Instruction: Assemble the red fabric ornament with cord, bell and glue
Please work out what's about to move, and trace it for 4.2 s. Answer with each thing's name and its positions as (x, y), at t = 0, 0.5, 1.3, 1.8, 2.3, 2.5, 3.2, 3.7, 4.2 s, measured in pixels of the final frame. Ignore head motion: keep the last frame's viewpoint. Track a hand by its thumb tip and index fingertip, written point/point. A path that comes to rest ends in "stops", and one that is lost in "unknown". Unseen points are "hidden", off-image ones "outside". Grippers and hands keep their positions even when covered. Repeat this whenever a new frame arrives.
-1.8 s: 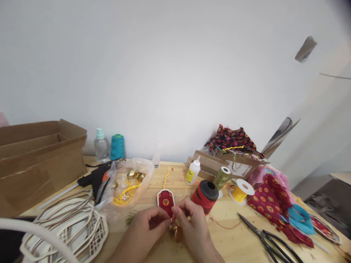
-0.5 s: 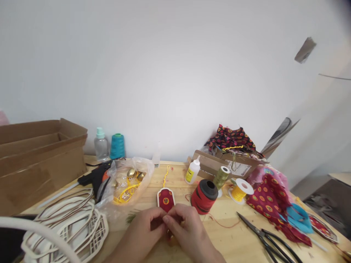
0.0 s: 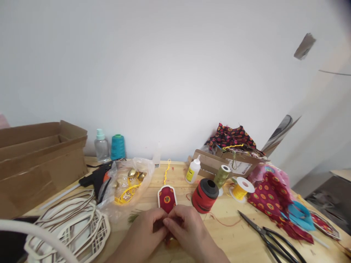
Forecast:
small gold bell: (170, 237) (173, 238) (171, 231) (171, 230) (170, 231) (169, 225) (172, 225) stops
thin red cord piece: hidden hidden (175, 217) hidden hidden hidden (173, 205) (176, 203) (180, 199)
left hand: (170, 224)/(174, 230) (172, 220)/(174, 227) (174, 218)/(178, 221) (173, 215)/(177, 221) (171, 211)/(175, 216) (170, 211)/(174, 214) (172, 217)/(178, 213) (177, 227)/(180, 223) (174, 218)/(181, 213)
right hand: (168, 220)/(167, 227) (167, 216)/(168, 224) (173, 205)/(170, 212) (169, 210)/(167, 213) (173, 204)/(168, 202) (169, 212)/(164, 205) (172, 213)/(172, 201) (175, 207)/(175, 199) (177, 204)/(178, 198)

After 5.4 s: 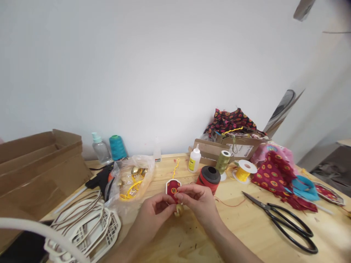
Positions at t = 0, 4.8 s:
red fabric ornament with white frame: (173, 190) (182, 195)
left hand: (178, 205)/(178, 206) (176, 201)/(181, 197)
right hand: (178, 196)/(178, 190) (176, 215)/(172, 219)

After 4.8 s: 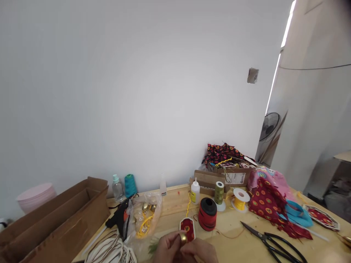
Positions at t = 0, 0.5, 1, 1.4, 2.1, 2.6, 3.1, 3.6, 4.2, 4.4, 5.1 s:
red fabric ornament with white frame: (187, 229) (183, 216) (181, 216) (180, 216) (180, 214) (180, 215) (178, 218) stops
small gold bell: (183, 239) (183, 232) (177, 235) (179, 234) (180, 240) (177, 239) (173, 237) (179, 233) (178, 235) (178, 236) (177, 238)
left hand: (182, 234)/(186, 231) (183, 239)/(181, 219) (182, 234)/(180, 220) (181, 233)/(180, 220) (184, 240)/(181, 219) (179, 249)/(183, 220) (177, 247)/(179, 224) (178, 234)/(177, 222) (180, 236)/(176, 224) (179, 240)/(175, 226) (177, 236)/(173, 226)
right hand: (183, 247)/(180, 252) (192, 235)/(189, 234) (184, 248)/(181, 251) (185, 246)/(182, 249) (181, 260)/(176, 262) (178, 253)/(173, 255) (174, 247)/(170, 253) (181, 239)/(175, 245) (180, 236)/(177, 241) (179, 236)/(177, 238) (181, 233)/(177, 235)

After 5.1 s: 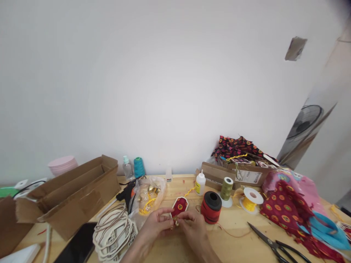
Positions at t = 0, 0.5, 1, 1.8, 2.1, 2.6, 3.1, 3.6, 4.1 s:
thin red cord piece: hidden hidden (169, 211) (173, 210) hidden hidden hidden hidden (172, 222)
left hand: (176, 221)/(174, 211) (174, 221)/(172, 209) (170, 214)/(176, 211) (171, 216)/(174, 217) (171, 217)/(175, 218) (170, 216)/(175, 217) (170, 215)/(174, 217) (171, 218)/(174, 222) (170, 218)/(174, 223)
right hand: (180, 219)/(176, 220) (175, 222)/(171, 226) (173, 214)/(170, 218) (173, 212)/(174, 208) (172, 213)/(173, 206) (172, 216)/(172, 205) (173, 219)/(172, 208) (179, 219)/(173, 214) (178, 218)/(173, 214)

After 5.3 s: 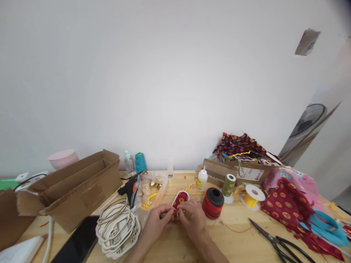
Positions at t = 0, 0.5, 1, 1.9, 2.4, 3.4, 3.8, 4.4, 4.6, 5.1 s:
thin red cord piece: hidden (175, 212) (174, 215) (174, 221) (176, 222) (180, 223) (174, 212) (174, 212) (175, 212) (177, 212)
left hand: (175, 209)/(180, 213) (175, 212)/(178, 213) (173, 215)/(175, 219) (171, 214)/(173, 212) (171, 217)/(175, 219) (176, 217)/(178, 217) (172, 209)/(172, 213) (172, 207)/(168, 212) (173, 207)/(170, 212) (175, 211)/(176, 213)

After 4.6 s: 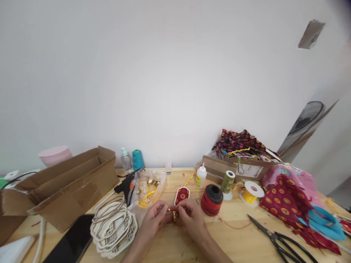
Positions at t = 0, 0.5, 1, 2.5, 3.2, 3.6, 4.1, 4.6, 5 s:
thin red cord piece: (173, 209) (175, 209) (178, 225) (177, 229) (176, 231) (176, 234) (175, 233) stops
left hand: (171, 205)/(168, 209) (173, 208)/(174, 210) (175, 214)/(171, 218) (180, 213)/(176, 211) (178, 219)/(177, 214) (177, 215)/(176, 213) (174, 211)/(176, 207) (174, 210)/(174, 208) (173, 213)/(174, 210)

